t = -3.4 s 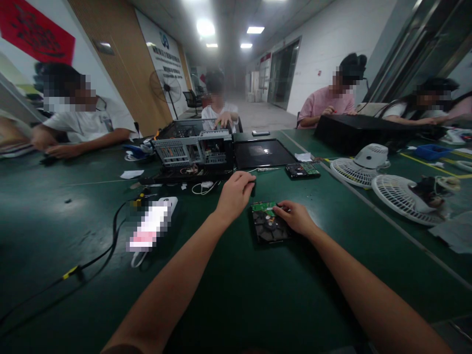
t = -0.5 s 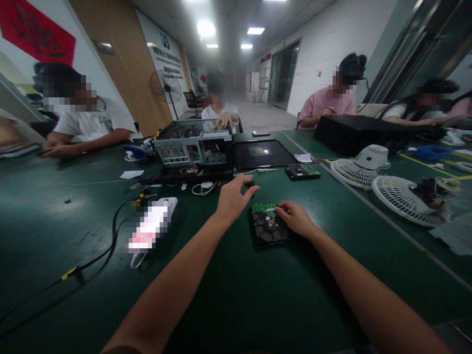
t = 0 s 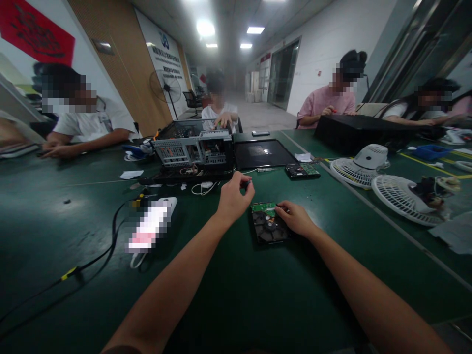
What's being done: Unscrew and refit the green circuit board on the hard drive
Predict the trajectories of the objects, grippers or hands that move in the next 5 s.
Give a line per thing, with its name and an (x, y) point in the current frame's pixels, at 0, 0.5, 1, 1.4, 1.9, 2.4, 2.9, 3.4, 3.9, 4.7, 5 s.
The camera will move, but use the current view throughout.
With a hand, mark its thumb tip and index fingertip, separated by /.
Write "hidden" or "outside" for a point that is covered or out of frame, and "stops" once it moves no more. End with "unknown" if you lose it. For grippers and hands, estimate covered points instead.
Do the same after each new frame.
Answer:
left hand: (252, 184)/(251, 180) (256, 184)/(256, 182) (257, 186)/(258, 182) (259, 187)/(254, 183) (253, 186)/(258, 182) (255, 184)/(257, 182) (257, 185)/(261, 180) (256, 185)/(256, 182) (254, 185)/(257, 179) (256, 186)/(261, 180) (255, 185)/(261, 179)

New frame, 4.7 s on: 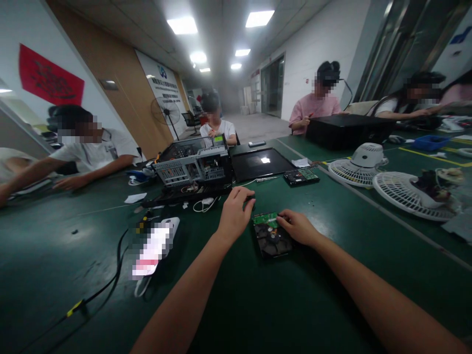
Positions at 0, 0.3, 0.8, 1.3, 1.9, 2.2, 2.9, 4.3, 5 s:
right hand: (277, 217)/(277, 218) (278, 217)/(277, 218) (277, 217)/(277, 219) (281, 214)/(280, 216) (310, 202)/(309, 202) (306, 203)/(307, 203) (274, 212)/(273, 213) (271, 215)/(268, 213) (271, 219)/(273, 211)

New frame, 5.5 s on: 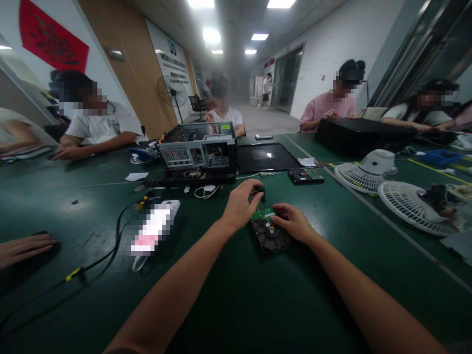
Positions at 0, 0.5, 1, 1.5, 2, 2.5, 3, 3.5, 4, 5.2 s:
black hard drive with green circuit board: (270, 231) (270, 233) (270, 233) (269, 231) (266, 229) (267, 227) stops
black-handled screwdriver: (262, 194) (262, 195) (261, 194) (259, 194) (256, 195) (250, 191) (252, 194) (251, 192) (251, 196) (251, 197)
left hand: (260, 194)/(264, 186) (261, 194)/(265, 186) (260, 195)/(265, 187) (264, 194)/(261, 189) (258, 190)/(259, 185) (253, 189)/(254, 183) (251, 187)/(257, 182) (257, 189)/(253, 186) (254, 188)/(263, 182) (248, 206)/(257, 184)
right hand: (271, 217)/(272, 208) (271, 219)/(270, 209) (271, 219)/(270, 209) (270, 215)/(266, 213) (261, 245)/(262, 217) (267, 244)/(259, 219) (270, 239)/(260, 218) stops

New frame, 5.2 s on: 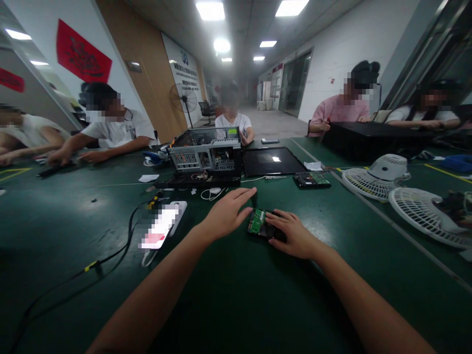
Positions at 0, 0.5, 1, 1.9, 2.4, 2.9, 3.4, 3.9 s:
left hand: (250, 209)/(259, 188) (252, 211)/(262, 192) (249, 207)/(256, 192) (253, 200)/(255, 191) (250, 197)/(259, 189) (258, 201)/(261, 193) (254, 192)/(258, 188) (261, 194)/(256, 191)

